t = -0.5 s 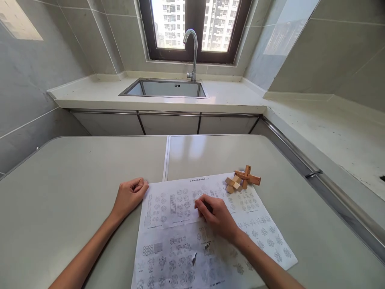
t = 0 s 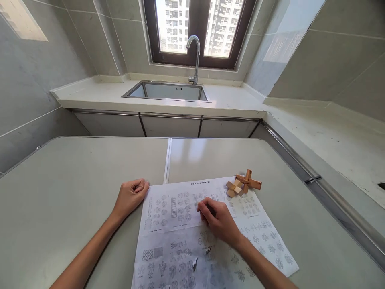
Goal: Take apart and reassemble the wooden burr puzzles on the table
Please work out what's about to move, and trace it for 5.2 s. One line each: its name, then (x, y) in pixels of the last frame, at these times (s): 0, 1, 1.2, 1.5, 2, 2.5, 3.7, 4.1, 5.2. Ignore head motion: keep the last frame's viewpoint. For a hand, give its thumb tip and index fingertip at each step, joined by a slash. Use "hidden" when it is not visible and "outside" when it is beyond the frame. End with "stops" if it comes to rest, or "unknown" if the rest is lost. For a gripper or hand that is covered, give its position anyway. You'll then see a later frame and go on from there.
dark wooden slat with closed slot: (248, 181) (248, 181) (248, 181) (243, 179) (245, 177) (232, 183) (183, 217) (183, 217) (187, 221)
dark wooden slat with narrow notch: (248, 177) (248, 177) (248, 177) (247, 175) (248, 175) (237, 175) (184, 215) (185, 215) (187, 213)
dark wooden slat with wide notch: (246, 184) (246, 184) (246, 184) (244, 183) (243, 176) (229, 182) (183, 222) (184, 223) (183, 226)
left hand: (148, 184)/(132, 192) (149, 181)/(131, 190) (149, 182)/(131, 190) (149, 182)/(131, 191) (149, 182)/(131, 191) (148, 183)/(133, 194) (183, 242)/(185, 202) (183, 243)/(185, 202) (185, 230)/(190, 218)
right hand: (199, 202)/(199, 215) (254, 177)/(255, 183) (258, 175)/(266, 177) (252, 175)/(255, 182) (256, 174)/(252, 185) (245, 179)/(242, 186) (196, 221)/(193, 220) (195, 222)/(193, 221) (193, 232)/(198, 235)

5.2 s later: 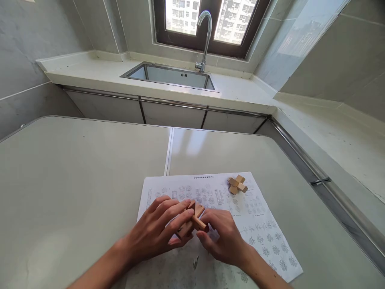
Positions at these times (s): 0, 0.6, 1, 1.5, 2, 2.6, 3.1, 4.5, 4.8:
dark wooden slat with closed slot: (194, 219) (195, 218) (190, 211) (191, 214) (189, 216) (195, 205) (194, 206) (181, 191) (187, 194)
dark wooden slat with narrow notch: (192, 210) (189, 214) (197, 204) (195, 209) (192, 213) (198, 203) (196, 204) (202, 212) (196, 219)
dark wooden slat with wide notch: (188, 225) (189, 227) (195, 220) (193, 220) (188, 229) (193, 214) (193, 218) (178, 200) (186, 203)
left hand: (187, 226)/(196, 215) (192, 238)/(191, 207) (178, 216)/(180, 213) (188, 241)/(185, 191) (196, 260)/(190, 198) (182, 214)/(178, 190) (184, 204)/(183, 210) (173, 189)/(170, 196) (176, 195)/(174, 199)
right hand: (197, 230)/(202, 234) (201, 222)/(201, 236) (208, 216)/(203, 226) (205, 219)/(199, 222) (202, 220)/(197, 223) (208, 212)/(202, 213) (207, 212)/(202, 216) (195, 222)/(205, 188) (191, 229)/(194, 196)

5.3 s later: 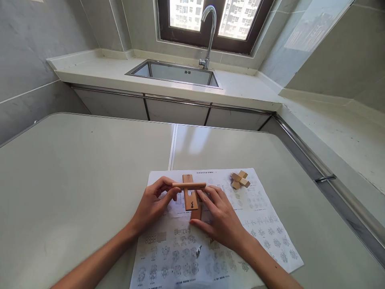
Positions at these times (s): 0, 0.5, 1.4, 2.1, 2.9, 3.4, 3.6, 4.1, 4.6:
dark wooden slat with closed slot: (189, 185) (191, 189) (192, 192) (191, 193) (182, 198) (181, 204) (181, 205) stops
dark wooden slat with narrow notch: (196, 212) (199, 200) stops
dark wooden slat with wide notch: (189, 193) (193, 198) (193, 209) (193, 212) (211, 192) (208, 198) (207, 199) stops
left hand: (180, 187)/(178, 191) (180, 192)/(179, 195) (181, 195)/(180, 196) (180, 196)/(176, 200) (181, 189)/(180, 187) (181, 192)/(182, 189) (182, 193)/(184, 189) (182, 193)/(184, 191) (181, 193)/(184, 194)
right hand: (193, 218)/(195, 190) (199, 213)/(196, 210) (194, 220)/(203, 232) (195, 223)/(202, 233) (211, 200)/(223, 213) (209, 208)/(222, 220) (210, 209)/(221, 222) (208, 208)/(219, 222) (205, 206)/(216, 216)

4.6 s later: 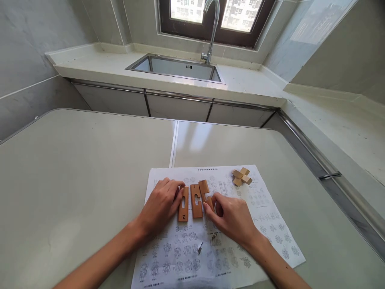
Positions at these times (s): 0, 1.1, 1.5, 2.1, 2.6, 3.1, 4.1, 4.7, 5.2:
dark wooden slat with closed slot: (183, 204) (184, 212) (184, 212) (182, 214) (177, 207) (164, 188) (151, 187) stops
dark wooden slat with narrow notch: (196, 201) (195, 205) (194, 205) (190, 206) (184, 200) (166, 180) (159, 179) stops
dark wooden slat with wide notch: (205, 196) (203, 198) (203, 197) (199, 202) (192, 193) (171, 174) (166, 173) stops
light wooden notched block: (242, 177) (242, 177) (242, 177) (242, 177) (242, 177) (242, 177) (242, 177) (241, 178) (227, 184)
light wooden notched block with marked end: (242, 177) (242, 177) (242, 177) (242, 177) (242, 177) (242, 177) (242, 177) (241, 178) (227, 184)
light wooden U-shaped block: (242, 177) (242, 177) (242, 177) (242, 177) (242, 177) (242, 177) (242, 177) (241, 178) (227, 184)
left hand: (182, 190)/(185, 190) (199, 224)/(203, 190) (198, 222)/(203, 190) (198, 221)/(204, 190) (194, 207)/(195, 184) (177, 183)/(173, 168) (190, 206)/(195, 207) (191, 213)/(195, 217) (194, 214)/(195, 218)
right hand: (206, 203)/(217, 212) (203, 205)/(213, 213) (202, 204)/(209, 208) (203, 204)/(206, 212) (202, 203)/(207, 209) (202, 203)/(207, 210) (219, 189)/(220, 196) (250, 172)/(256, 181) (233, 179)/(238, 185)

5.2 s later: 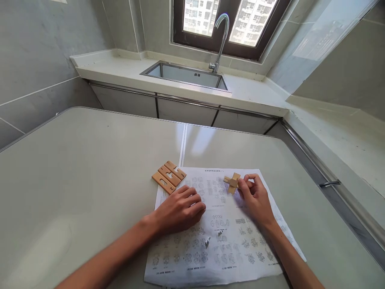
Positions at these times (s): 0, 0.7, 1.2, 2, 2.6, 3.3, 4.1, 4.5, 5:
light wooden notched block: (233, 183) (211, 200) (216, 210) (215, 203) (216, 193) stops
light wooden notched block with marked end: (233, 183) (202, 203) (205, 213) (203, 201) (194, 187) (199, 191) (204, 201) (216, 185) (217, 187)
light wooden U-shaped block: (233, 183) (208, 208) (210, 221) (209, 214) (200, 196) (204, 202) (209, 212) (204, 200) (202, 201)
left hand: (202, 208)/(203, 212) (212, 221)/(210, 198) (209, 234)/(219, 204) (209, 224)/(216, 197) (203, 207)/(204, 186) (206, 213)/(209, 189) (208, 226)/(217, 193) (207, 214)/(209, 187) (203, 210)/(204, 186)
right hand: (240, 179)/(244, 184) (217, 206)/(213, 203) (213, 222)/(211, 217) (211, 211)/(208, 202) (214, 200)/(212, 194) (212, 198)/(213, 195) (212, 209)/(211, 199) (221, 194)/(219, 188) (220, 192)/(219, 189)

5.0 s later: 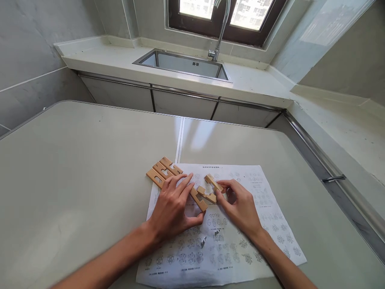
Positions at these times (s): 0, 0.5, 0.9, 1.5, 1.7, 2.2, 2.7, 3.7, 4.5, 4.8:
light wooden notched block: (207, 194) (204, 196) (203, 197) (199, 200) (197, 202) (189, 201) (183, 203) (176, 196) stops
light wooden notched block with marked end: (214, 185) (210, 191) (207, 192) (204, 198) (202, 199) (195, 200) (189, 201) (183, 191) stops
light wooden U-shaped block: (198, 200) (200, 202) (198, 202) (193, 206) (190, 208) (182, 206) (176, 206) (167, 200) stops
left hand: (199, 209)/(201, 184) (199, 212)/(201, 186) (199, 212)/(201, 184) (205, 210)/(201, 185) (205, 211)/(203, 188) (193, 206)/(201, 190) (192, 208)/(190, 196) (149, 150)/(149, 153) (153, 154)/(152, 156) (153, 154)/(152, 156)
right hand: (218, 190)/(216, 186) (215, 195)/(215, 193) (213, 198)/(212, 197) (207, 204)/(205, 202) (205, 208)/(202, 203) (203, 215)/(196, 198) (204, 212)/(198, 198) (207, 208)/(198, 201) (228, 189)/(222, 188) (232, 183)/(228, 185)

